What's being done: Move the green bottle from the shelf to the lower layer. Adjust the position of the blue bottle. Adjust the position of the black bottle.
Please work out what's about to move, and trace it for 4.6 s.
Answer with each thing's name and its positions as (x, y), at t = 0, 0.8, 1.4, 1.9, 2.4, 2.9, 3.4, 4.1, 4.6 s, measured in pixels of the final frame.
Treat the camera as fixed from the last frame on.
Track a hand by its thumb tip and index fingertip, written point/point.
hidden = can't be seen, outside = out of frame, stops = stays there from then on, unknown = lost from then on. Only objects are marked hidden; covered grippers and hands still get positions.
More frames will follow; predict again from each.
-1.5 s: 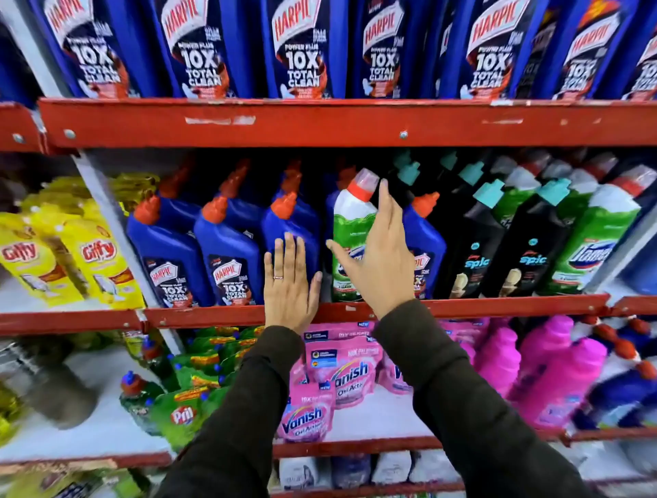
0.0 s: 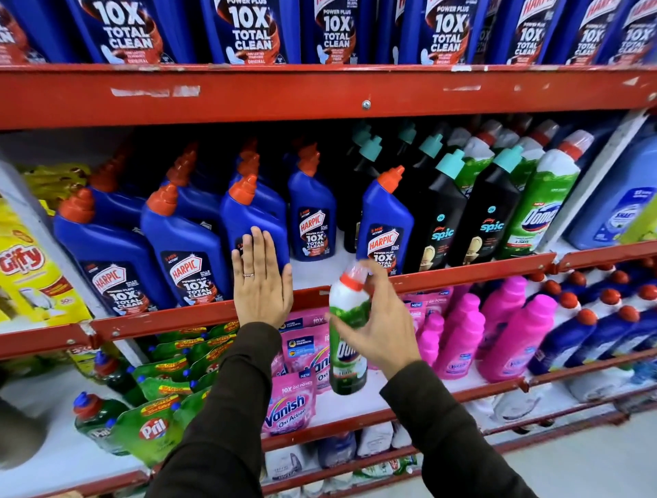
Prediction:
green Domex bottle with red cap: (349, 331) (343, 372) (347, 375) stops
blue Harpic bottle with orange cap: (384, 228) (384, 228) (384, 228) (377, 228) (320, 234) (316, 236) (323, 235) stops
right hand: (326, 313)/(359, 264) (328, 368)/(358, 331) (354, 261)/(402, 237) (362, 211)/(394, 203) (300, 216)/(334, 203) (295, 223)/(330, 199) (468, 179)/(493, 165) (475, 182)/(514, 173) (469, 181)/(518, 169)

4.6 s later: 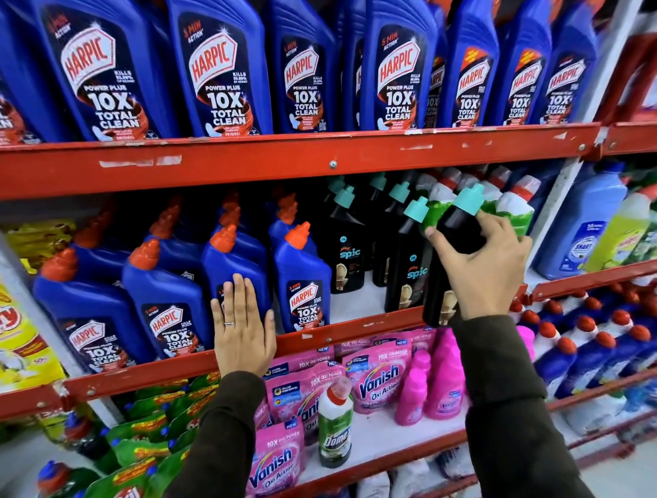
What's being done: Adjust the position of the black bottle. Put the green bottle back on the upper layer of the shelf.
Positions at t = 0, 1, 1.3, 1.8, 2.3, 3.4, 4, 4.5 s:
green Domex bottle with red cap: (335, 424) (335, 424) (335, 424) (335, 424) (331, 421) (445, 293) (472, 240) (455, 243)
black Spic bottle with teal cap: (452, 259) (363, 270) (361, 266) stops
right hand: (431, 226)/(475, 213) (339, 248)/(379, 234) (343, 250)/(378, 228) (352, 293)/(374, 273) (314, 422)/(343, 393) (426, 262)/(465, 245) (452, 220)/(492, 207) (437, 225)/(479, 209)

